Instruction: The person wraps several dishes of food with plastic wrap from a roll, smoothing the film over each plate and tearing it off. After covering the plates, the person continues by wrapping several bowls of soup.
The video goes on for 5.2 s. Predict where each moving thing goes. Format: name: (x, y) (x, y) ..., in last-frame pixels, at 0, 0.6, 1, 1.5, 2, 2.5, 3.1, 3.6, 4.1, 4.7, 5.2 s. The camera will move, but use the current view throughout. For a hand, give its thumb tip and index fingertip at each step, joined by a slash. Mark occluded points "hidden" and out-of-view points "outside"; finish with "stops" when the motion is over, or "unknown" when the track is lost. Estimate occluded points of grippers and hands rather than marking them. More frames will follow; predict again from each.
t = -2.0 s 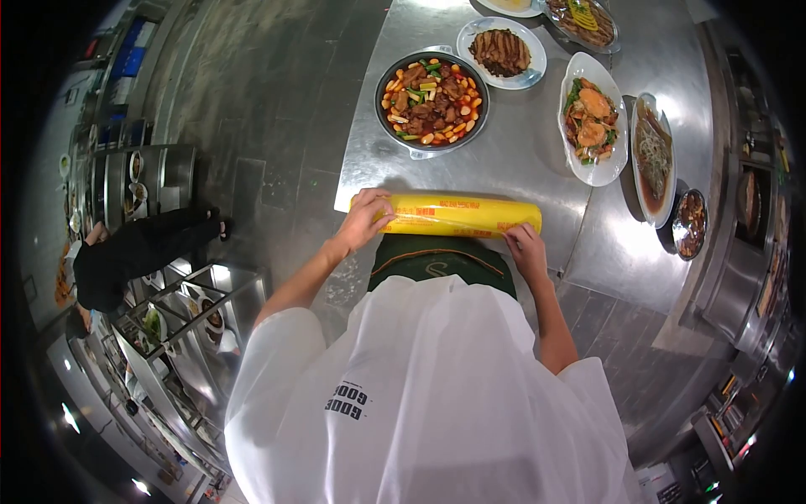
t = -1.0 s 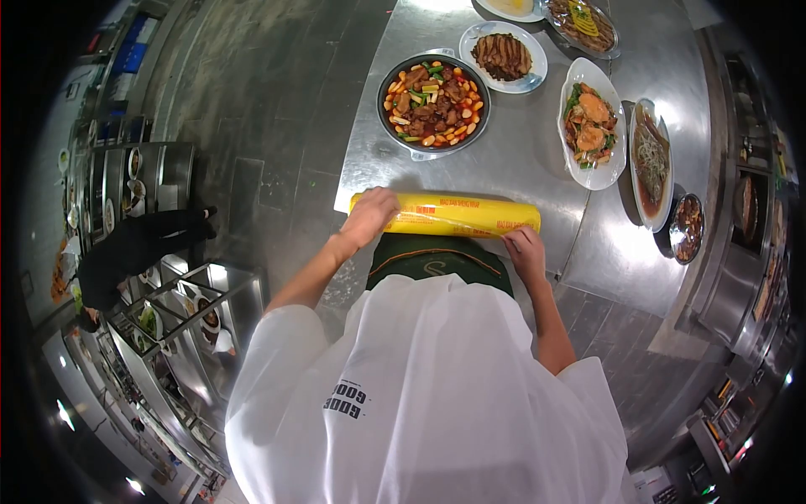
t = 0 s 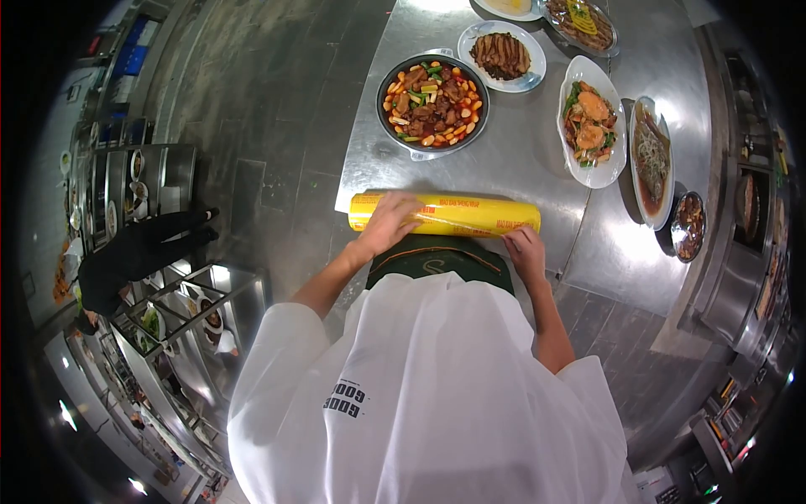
clear plastic wrap sheet: hidden hidden hidden hidden hidden hidden hidden hidden (443, 220) (441, 243) (443, 267)
left hand: (415, 223)/(414, 217) (421, 221)/(420, 217) (418, 232)/(413, 224) (400, 226)/(399, 223) (394, 226)/(387, 220) (396, 219)/(390, 216) (389, 226)/(379, 220) (386, 227)/(373, 225) (375, 220)/(379, 216) (368, 229)/(363, 227) (346, 261)/(337, 265)
right hand: (505, 239)/(510, 237) (506, 234)/(510, 233) (505, 236)/(510, 234) (504, 235)/(509, 233) (503, 235)/(508, 233) (504, 237)/(508, 234) (504, 234)/(509, 232) (504, 236)/(509, 234) (506, 235)/(506, 229) (524, 261)/(526, 258) (536, 310)/(546, 317)

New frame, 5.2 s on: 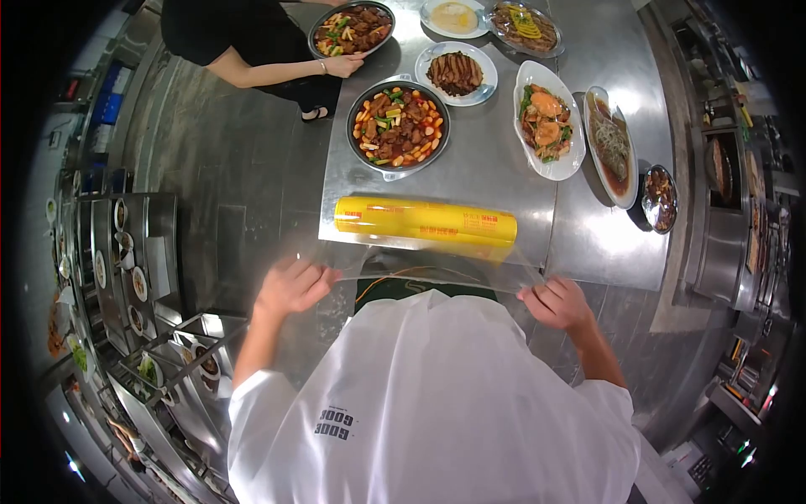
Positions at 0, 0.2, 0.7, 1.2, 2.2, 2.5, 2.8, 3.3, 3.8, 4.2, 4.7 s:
yellow plastic wrap roll: (426, 220) (425, 220) (417, 213) (412, 211) (407, 208) (399, 208) (398, 204) stops
clear plastic wrap sheet: (426, 262) (428, 268) (417, 272) (399, 158) (410, 248) (395, 264) (385, 134) (398, 106) (403, 131) (405, 136) (405, 149)
left hand: (335, 271)/(328, 273) (321, 282)/(311, 285) (279, 307)/(264, 313) (269, 129)/(258, 132) (276, 281)/(239, 290) (229, 306)/(204, 313) (232, 98)/(217, 108) (332, 33)/(324, 40) (347, 64)/(344, 72) (353, 67)/(349, 73) (331, 88)/(324, 85)
right hand: (521, 292)/(531, 294) (534, 300)/(547, 306) (556, 301)/(569, 303) (521, 126)/(519, 118) (566, 247)/(568, 253) (573, 272)/(579, 277) (529, 88)/(528, 77) (452, 26)/(454, 26) (445, 57)/(449, 58) (445, 74)/(447, 71) (455, 102)/(450, 93)

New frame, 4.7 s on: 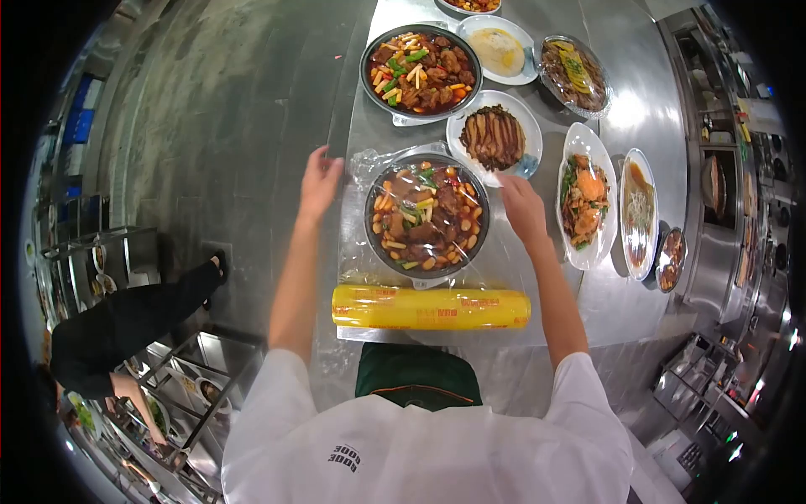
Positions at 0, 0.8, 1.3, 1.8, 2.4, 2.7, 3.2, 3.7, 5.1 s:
yellow plastic wrap roll: (431, 307) (433, 332) (430, 318) stops
left hand: (340, 159)/(328, 148) (348, 324)/(349, 320) (330, 234)/(335, 232) (394, 166)/(392, 167) (387, 142)/(388, 155) (376, 164)/(378, 168) (365, 131)/(371, 140) (356, 128)/(363, 137) (378, 163)/(401, 169)
right hand: (501, 194)/(497, 182) (515, 311)/(512, 302) (505, 219)/(512, 209) (495, 180)/(495, 179) (490, 162)/(489, 163) (494, 164)/(492, 165) (479, 134)/(478, 138) (469, 119)/(469, 123) (427, 145)/(428, 145)

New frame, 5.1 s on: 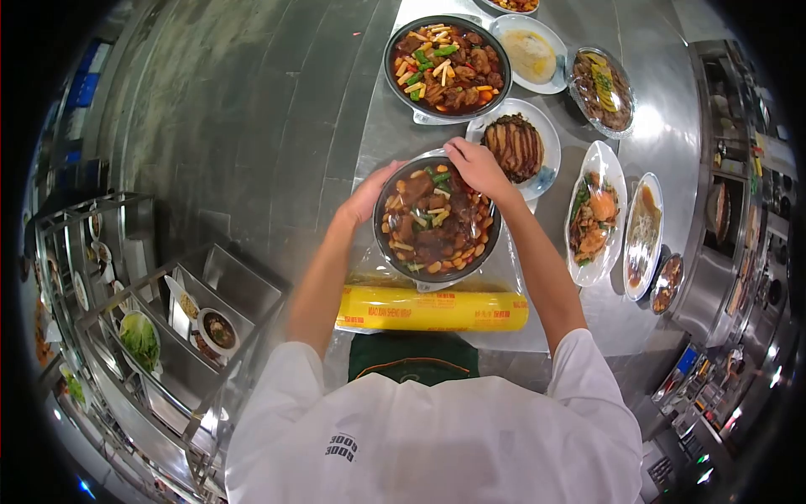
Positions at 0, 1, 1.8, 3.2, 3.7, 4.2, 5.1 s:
black pan of meat stew: (436, 219) (437, 236) stops
clear plastic wrap sheet: (436, 224) (436, 238) (437, 239) (435, 236) (436, 241) (434, 245) (434, 237)
left hand: (394, 161)/(417, 167) (361, 243)/(364, 244) (359, 234)/(364, 240) (366, 273)/(366, 273) (361, 284)/(354, 276) (355, 314)/(328, 304) (364, 305)/(341, 314)
right hand: (448, 149)/(448, 147) (500, 231)/(492, 235) (511, 224)/(508, 231) (498, 274)/(497, 278) (494, 282)/(497, 283) (347, 304)/(349, 294) (351, 292)/(355, 289)

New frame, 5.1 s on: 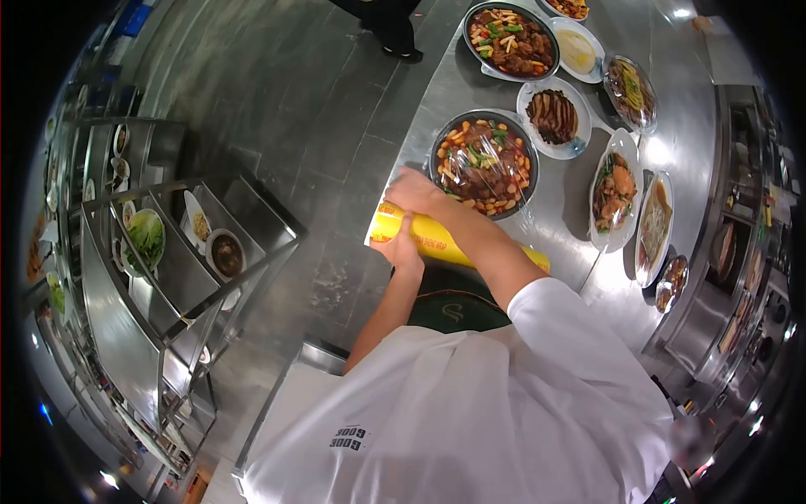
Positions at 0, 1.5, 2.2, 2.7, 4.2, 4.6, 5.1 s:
yellow plastic wrap roll: (453, 246) (443, 260) (452, 252) (442, 268) (544, 314) (551, 311) (548, 325)
black pan of meat stew: (484, 164) (484, 164) (487, 164) (490, 164) (522, 191) (508, 173) (490, 161)
clear plastic wrap sheet: (480, 170) (483, 179) (493, 184) (499, 178) (522, 192) (509, 175) (490, 164)
left hand: (409, 212)/(380, 223) (405, 243)/(392, 245) (452, 236)/(434, 243) (437, 257)/(422, 257) (530, 310)/(529, 273) (538, 307)/(545, 270) (532, 309)/(546, 273)
right hand: (395, 203)/(398, 203) (426, 212)/(408, 188) (457, 228)/(449, 196) (460, 226)/(449, 197) (546, 252)/(547, 244) (548, 169)/(549, 164) (538, 163)/(540, 162)

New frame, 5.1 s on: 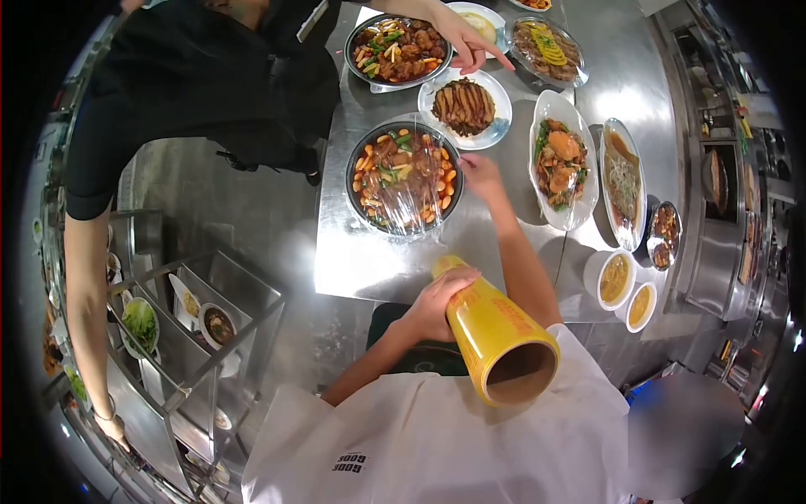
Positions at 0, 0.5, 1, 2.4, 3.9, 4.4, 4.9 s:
black pan of meat stew: (404, 178) (398, 190) (396, 193) stops
clear plastic wrap sheet: (404, 180) (399, 191) (399, 195) stops
left hand: (474, 320)/(472, 278) (407, 258)/(419, 253) (379, 259)/(377, 260) (392, 261)/(392, 262) (396, 255)/(394, 249) (412, 261)/(414, 259) (409, 259)/(410, 259)
right hand: (459, 161)/(463, 159) (453, 209)/(449, 211) (461, 176)/(460, 175) (472, 183)/(473, 184) (460, 189)/(460, 182) (451, 221)/(451, 222) (459, 223)/(461, 225)

